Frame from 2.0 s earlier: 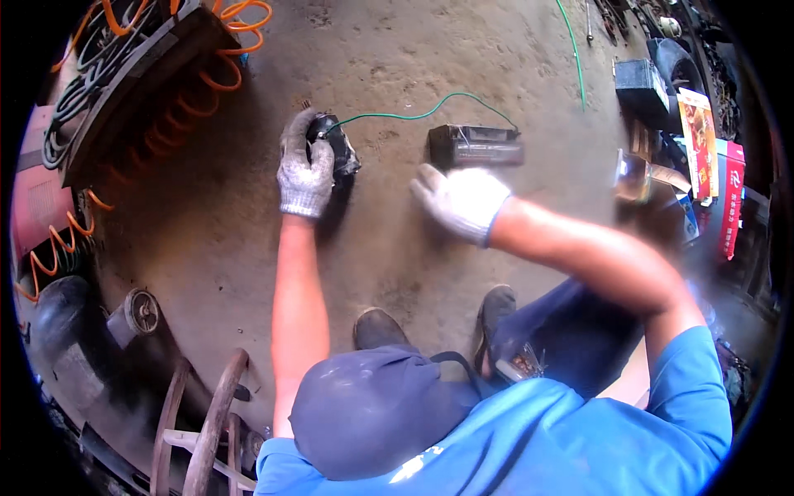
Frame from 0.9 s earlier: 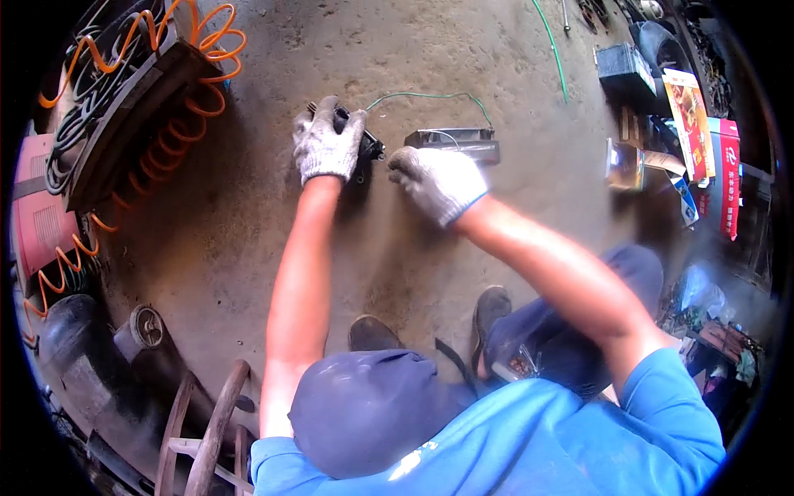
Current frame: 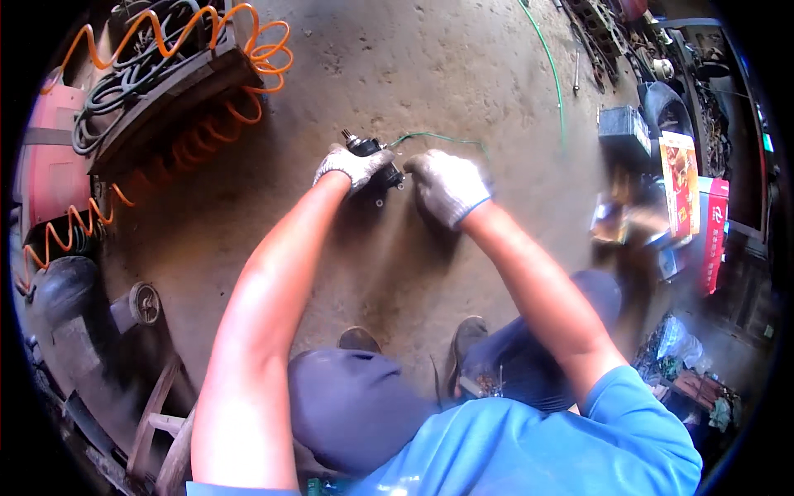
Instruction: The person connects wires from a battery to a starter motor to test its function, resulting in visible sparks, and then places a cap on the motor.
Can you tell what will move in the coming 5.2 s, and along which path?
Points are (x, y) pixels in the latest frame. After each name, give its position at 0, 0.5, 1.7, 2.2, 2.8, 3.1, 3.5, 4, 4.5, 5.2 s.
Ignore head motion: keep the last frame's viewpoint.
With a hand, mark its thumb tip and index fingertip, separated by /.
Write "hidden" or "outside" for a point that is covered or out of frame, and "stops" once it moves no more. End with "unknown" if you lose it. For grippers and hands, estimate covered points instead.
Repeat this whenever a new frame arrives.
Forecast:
black starter motor: (375, 164) (371, 155) (368, 149) stops

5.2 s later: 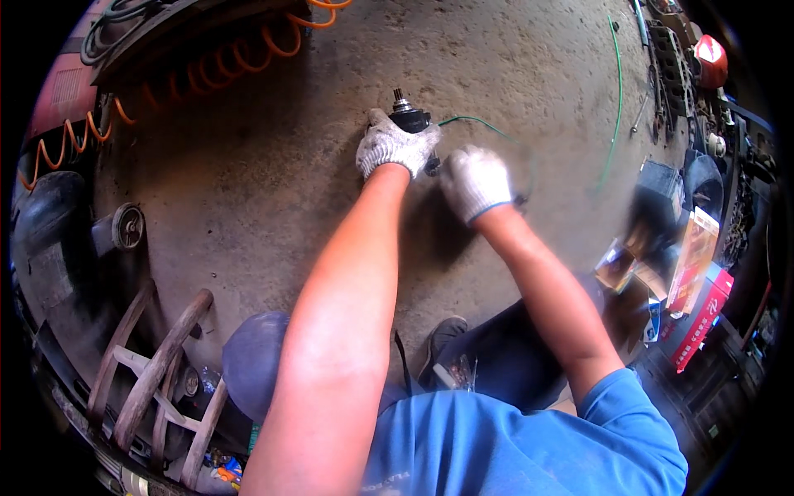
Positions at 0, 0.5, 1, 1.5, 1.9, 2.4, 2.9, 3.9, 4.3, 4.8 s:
left hand: (434, 132)/(379, 119) (433, 131)/(378, 119) (434, 131)/(377, 119) (432, 130)/(374, 119) (433, 131)/(374, 116) (434, 128)/(373, 112) (391, 101)/(370, 103) (455, 147)/(438, 150) (433, 152)/(434, 158) (428, 146)/(417, 146)
right hand: (445, 171)/(455, 168) (445, 170)/(456, 168) (449, 177)/(452, 173) (448, 157)/(448, 150) (460, 155)/(460, 146) (452, 153)/(449, 141) (467, 144)/(466, 137) (453, 149)/(451, 142) (447, 155)/(443, 145) (445, 162)/(439, 152)

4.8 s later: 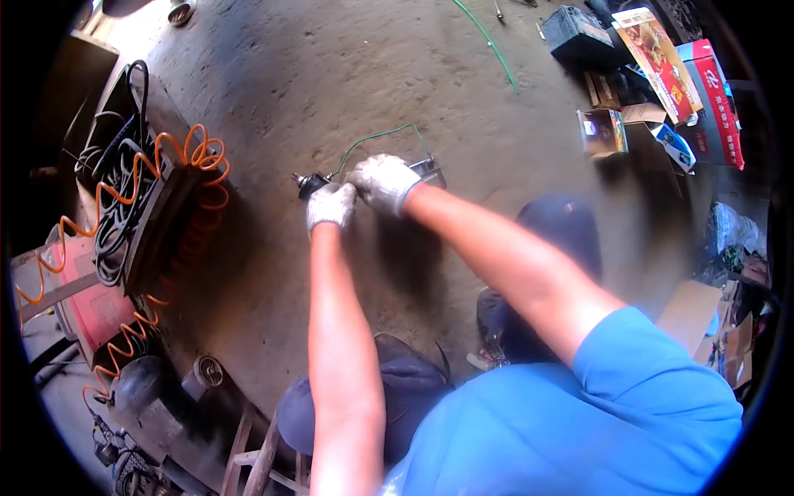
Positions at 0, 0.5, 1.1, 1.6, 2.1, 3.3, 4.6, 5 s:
black starter motor: (315, 188) (315, 188) (315, 188) (315, 188) (315, 188) (327, 192) stops
left hand: (348, 187)/(346, 193) (350, 184)/(352, 185) (329, 191)/(332, 195) (332, 189)/(335, 188) (340, 181)/(340, 176) (324, 169)/(305, 188) stops
right hand: (360, 189)/(354, 186) (355, 195)/(351, 187) (350, 190)/(345, 183) (349, 185)/(345, 179) (348, 181)/(344, 173) (358, 196)/(361, 189) (362, 203)/(362, 194) (366, 200)/(371, 193)

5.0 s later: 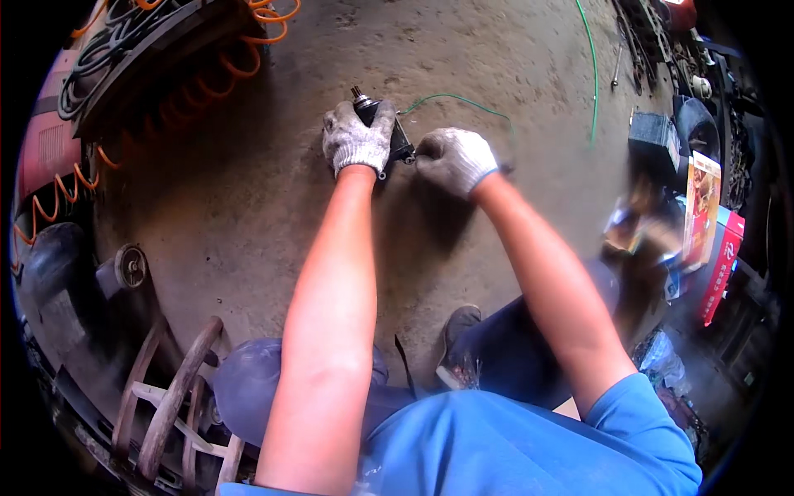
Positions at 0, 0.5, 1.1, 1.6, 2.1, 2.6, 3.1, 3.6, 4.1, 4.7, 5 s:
short thin blue wire: hidden hidden hidden (494, 106) (518, 139) (537, 112) hidden hidden hidden hidden hidden
left hand: (392, 105)/(351, 110) (393, 105)/(352, 108) (386, 107)/(346, 108) (389, 106)/(348, 107) (372, 95)/(341, 98) (496, 125)/(501, 131) (464, 25)/(522, 105) (448, 152)/(451, 114) (421, 220)/(410, 219) unknown
right hand: (421, 162)/(425, 157) (416, 162)/(425, 157) (418, 137)/(422, 129) (521, 26)/(513, 38) (579, 97)/(575, 109) (595, 98)/(588, 93) (510, 124)/(480, 138) (559, 137)/(537, 97) (462, 218)/(459, 206) unknown

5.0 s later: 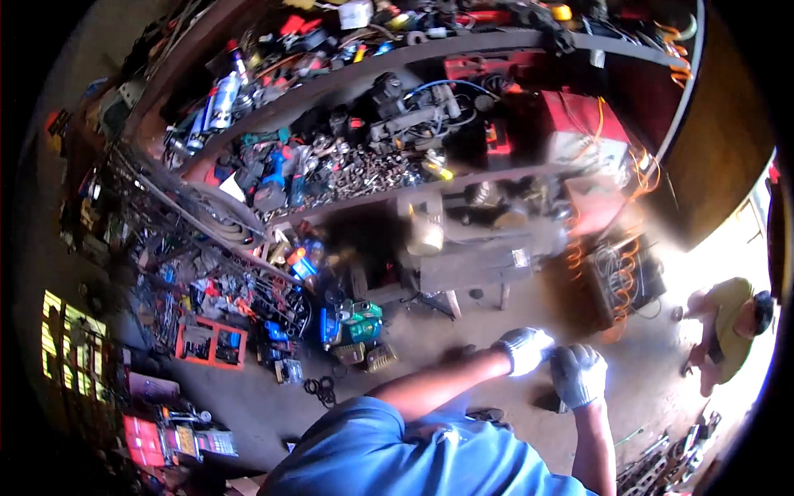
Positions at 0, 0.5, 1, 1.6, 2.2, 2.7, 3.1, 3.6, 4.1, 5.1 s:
red wire: hidden hidden hidden hidden hidden (353, 140) (371, 145) (429, 223) (478, 295) (399, 229)
left hand: (549, 352)/(545, 352) (493, 291)/(487, 288) (416, 224)/(420, 220) (301, 147)/(298, 144) (326, 165)/(325, 148) (354, 148)/(354, 144) (378, 153)/(378, 147) (421, 244)/(433, 240) (429, 300)/(446, 305) (436, 202)/(439, 202)
right hand: (559, 361)/(562, 361) (499, 296)/(504, 297) (547, 229)/(543, 230) (462, 286)/(466, 290) (439, 313)/(444, 317) (450, 354)/(454, 358) (459, 404)/(460, 407) (490, 372)/(488, 371) (535, 324)/(537, 311) (516, 71)/(524, 61)

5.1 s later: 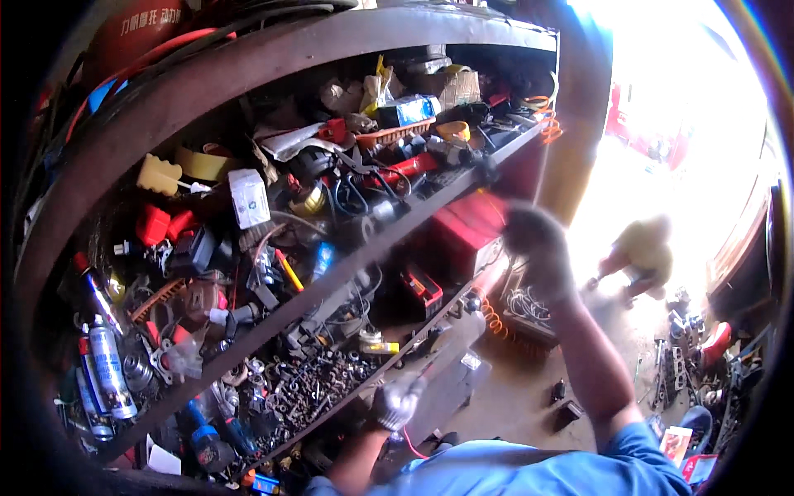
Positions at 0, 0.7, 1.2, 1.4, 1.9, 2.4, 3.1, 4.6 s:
red wire: (404, 430) (381, 407) (474, 379) (540, 373) (586, 406) (583, 414) (585, 407) (571, 368)
black-handled scissors: hidden hidden (561, 357) (609, 357) (589, 396) (588, 401) (586, 394) (571, 385)
left hand: (420, 385)/(418, 383) (388, 382)/(388, 378) (460, 349)/(464, 344) (529, 348)/(533, 345) (591, 388)/(590, 383) (583, 397)/(589, 391) (592, 380)/(588, 379) (556, 380)/(565, 368)
right hand: (495, 238)/(491, 222) (386, 160)/(392, 152) (541, 373)/(543, 370) (581, 390)/(580, 385) (584, 419)/(592, 402) (586, 417)/(593, 410) (586, 407)/(593, 397) (569, 402)/(576, 387)

